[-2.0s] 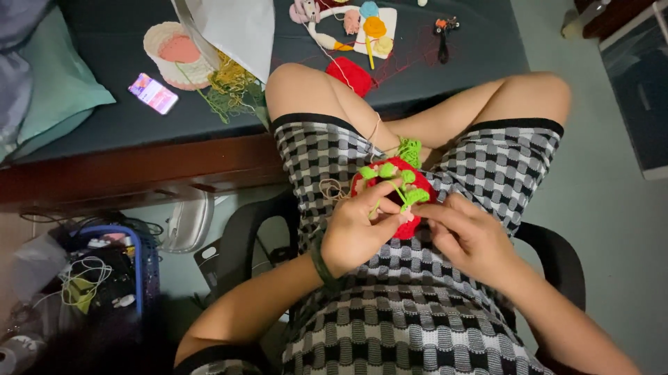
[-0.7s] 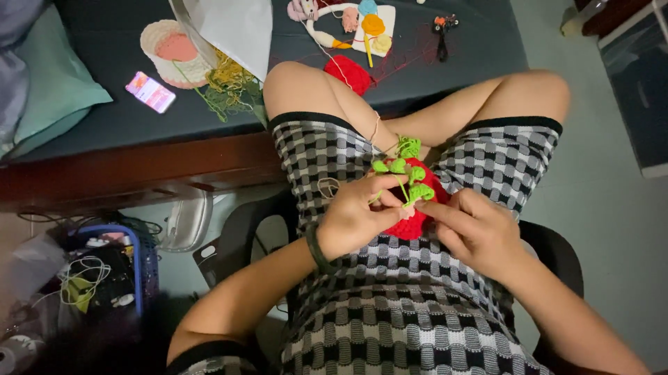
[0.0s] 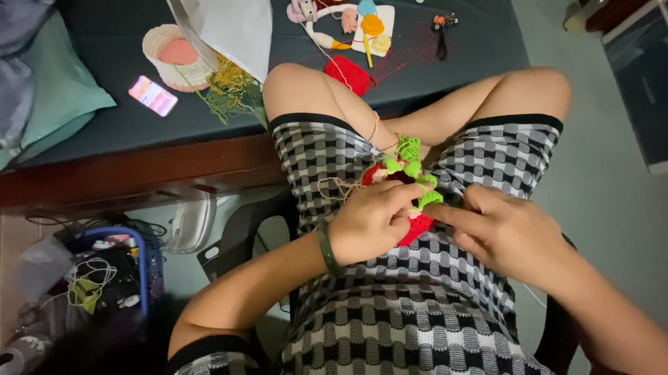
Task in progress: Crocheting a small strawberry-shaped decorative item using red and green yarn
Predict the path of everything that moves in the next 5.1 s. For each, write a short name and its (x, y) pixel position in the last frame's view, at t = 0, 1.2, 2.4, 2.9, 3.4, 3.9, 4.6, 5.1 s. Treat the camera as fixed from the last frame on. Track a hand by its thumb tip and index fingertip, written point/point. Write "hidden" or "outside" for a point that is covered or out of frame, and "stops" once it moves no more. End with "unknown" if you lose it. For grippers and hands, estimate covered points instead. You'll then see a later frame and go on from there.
red crochet strawberry with green leaves: (403, 203) (403, 212) (402, 225) (400, 208) (389, 208) (391, 210) (389, 208) (387, 202)
yellow-handled crochet hook: hidden (446, 210) (454, 198) (420, 192) (405, 195) (406, 217) (406, 219) (410, 228)
left hand: (402, 214)/(432, 186) (414, 224)/(436, 172) (405, 245)/(419, 223) (414, 195)/(421, 167) (394, 202)/(409, 183) (406, 200)/(407, 186) (390, 185)/(401, 169) (390, 217)/(408, 175)
right hand: (455, 224)/(429, 208) (443, 214)/(433, 210) (463, 230)/(459, 221) (423, 198)/(409, 183) (411, 206)/(406, 198) (408, 233)/(398, 222) (405, 229)/(393, 221) (427, 210)/(427, 198)

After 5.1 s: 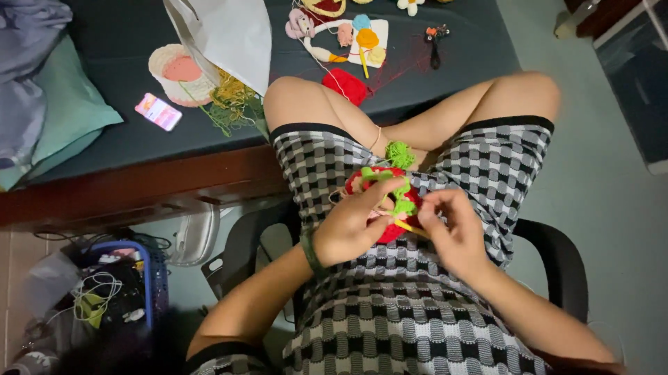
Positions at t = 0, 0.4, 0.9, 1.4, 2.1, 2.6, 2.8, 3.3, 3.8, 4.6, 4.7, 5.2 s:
red crochet strawberry with green leaves: (386, 202) (394, 199) (380, 199) (378, 186) (373, 178) (375, 175) (383, 175) (395, 168) (396, 173) (389, 177) (389, 178) (380, 187)
yellow-handled crochet hook: (409, 227) (414, 231) (376, 222) (364, 202) (360, 200) (362, 201) (367, 198) (379, 191) (391, 196) (391, 203) (389, 202) (391, 194)
left hand: (389, 216)/(405, 175) (388, 212)/(413, 179) (375, 187)/(411, 168) (366, 175)/(394, 154) (355, 177)/(370, 160) (359, 184)/(370, 175) (363, 176)/(377, 166) (373, 169)/(384, 155) (390, 175)/(395, 153) (383, 188)/(402, 177) (382, 183)/(403, 172) (380, 186)/(388, 153)
right hand: (425, 210)/(425, 197) (412, 211)/(417, 220) (400, 183)/(385, 170) (391, 186)/(411, 178) (383, 176)/(393, 168) (384, 191)/(404, 178) (394, 175)/(403, 178) (399, 197)/(410, 189) (404, 181)/(411, 180) (409, 176)/(413, 178) (408, 178)/(420, 177) (388, 205)/(391, 192)

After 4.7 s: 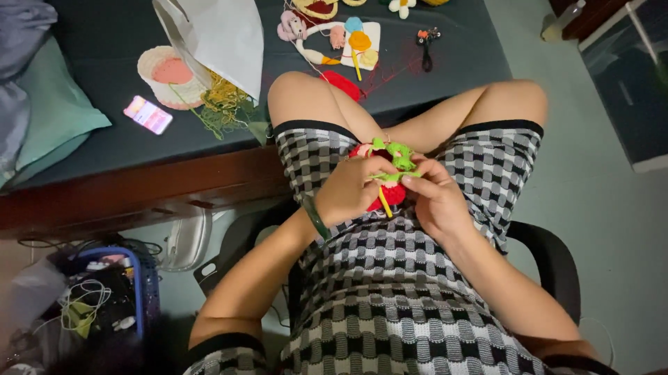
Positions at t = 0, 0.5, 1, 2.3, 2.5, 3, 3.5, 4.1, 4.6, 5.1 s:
red crochet strawberry with green leaves: (384, 178) (375, 187) (366, 192) (375, 194) (376, 194) (376, 197) (375, 196) (384, 187) (385, 209) (387, 216)
yellow-handled crochet hook: (384, 202) (385, 194) (395, 186) (391, 191) (393, 189) (393, 192) (394, 197) (402, 202) (410, 203) (416, 206)
left hand: (377, 183)/(397, 172) (375, 186)/(382, 153) (345, 186)/(357, 179) (367, 198)/(370, 154) (370, 195)/(372, 151) (375, 188)/(374, 153) (376, 195)/(372, 144) (381, 184)/(347, 136) (382, 199)/(360, 138) (380, 207)/(371, 144)
right hand: (403, 178)/(414, 177) (383, 205)/(386, 192) (394, 190)/(382, 176) (399, 194)/(387, 173) (401, 191)/(389, 180) (405, 194)/(387, 185) (401, 203)/(390, 183) (403, 196)/(397, 170) (415, 208)/(408, 199) (423, 212)/(417, 205)

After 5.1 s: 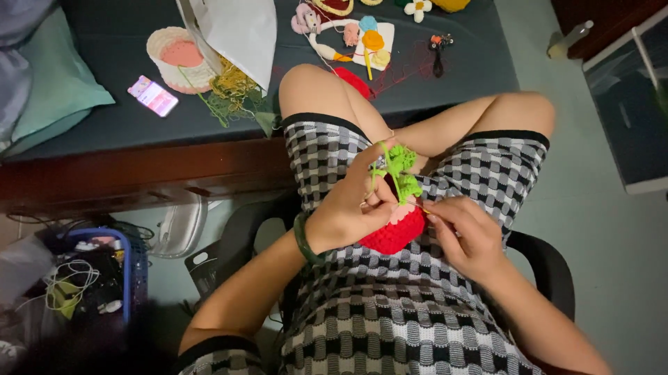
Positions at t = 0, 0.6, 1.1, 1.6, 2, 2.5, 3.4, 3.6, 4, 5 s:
left hand: (390, 209)/(387, 145) (408, 216)/(402, 142) (398, 219)/(416, 144) (399, 223)/(417, 155) (410, 225)/(420, 154) (419, 209)/(430, 181) (396, 208)/(393, 154) (394, 210)/(395, 156) (393, 219)/(405, 161) (414, 205)/(408, 167)
right hand: (431, 217)/(426, 210) (443, 219)/(431, 211) (450, 221)/(434, 212) (438, 227)/(430, 217) (431, 222)/(423, 207) (426, 222)/(414, 210) (424, 214)/(421, 208) (439, 217)/(428, 211) (447, 221)/(434, 218) (429, 208)/(424, 193)

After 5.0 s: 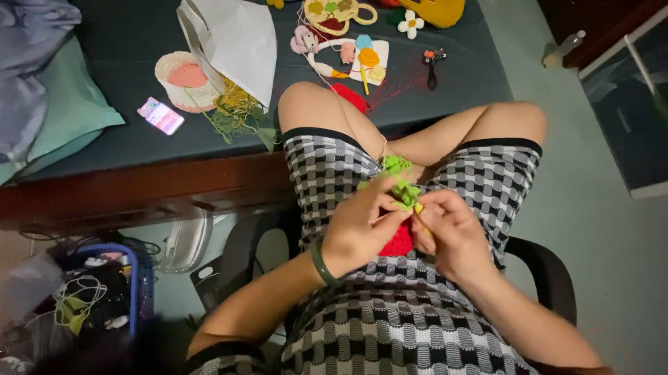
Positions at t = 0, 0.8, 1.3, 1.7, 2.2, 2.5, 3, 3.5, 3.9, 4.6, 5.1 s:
red crochet strawberry with green leaves: (396, 224) (387, 238) (390, 242) (387, 230) (382, 244) (381, 244) (361, 224) (366, 220) (369, 221) (369, 225) (372, 226)
yellow-handled crochet hook: (421, 214) (428, 215) (421, 220) (421, 205) (426, 209) (428, 216) (399, 208) (397, 205) (400, 200) (401, 208) (400, 211)
left hand: (409, 209)/(402, 173) (391, 223)/(402, 178) (393, 229)/(403, 182) (389, 212)/(390, 172) (388, 223)/(397, 185) (385, 223)/(394, 190) (368, 213)/(384, 184) (382, 200)/(390, 180) (381, 200)/(382, 164) (375, 207)/(384, 181) (387, 214)/(392, 187)
right hand: (425, 212)/(420, 198) (441, 224)/(430, 218) (432, 227)/(411, 215) (420, 212)/(422, 199) (446, 220)/(436, 214) (443, 224)/(431, 217) (410, 214)/(386, 200) (402, 205)/(385, 193) (399, 204)/(395, 192) (415, 217)/(405, 212) (408, 217)/(392, 205)

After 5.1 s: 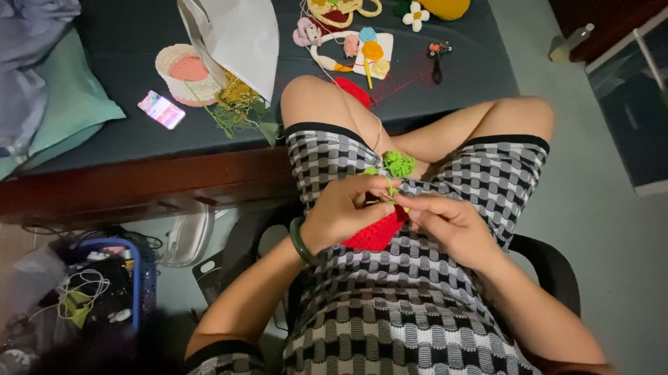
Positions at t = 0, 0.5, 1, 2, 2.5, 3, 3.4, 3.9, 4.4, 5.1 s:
yellow-handled crochet hook: (405, 208) (407, 200) (407, 201) (403, 206) (402, 198) (405, 206) (396, 201) (399, 194) (404, 204) (399, 196)
left hand: (392, 211)/(397, 184) (382, 204)/(383, 169) (387, 206)/(392, 176) (382, 196)/(383, 163) (384, 201)/(391, 181) (387, 202)/(395, 189) (383, 198)/(392, 183) (380, 197)/(377, 158) (378, 198)/(385, 168) (385, 195)/(394, 183)
right hand: (413, 214)/(396, 202) (403, 207)/(401, 194) (425, 211)/(412, 207) (402, 196)/(391, 181) (412, 209)/(405, 200) (410, 210)/(393, 190) (405, 204)/(389, 192) (405, 205)/(400, 197) (414, 211)/(406, 205) (407, 199)/(402, 185)

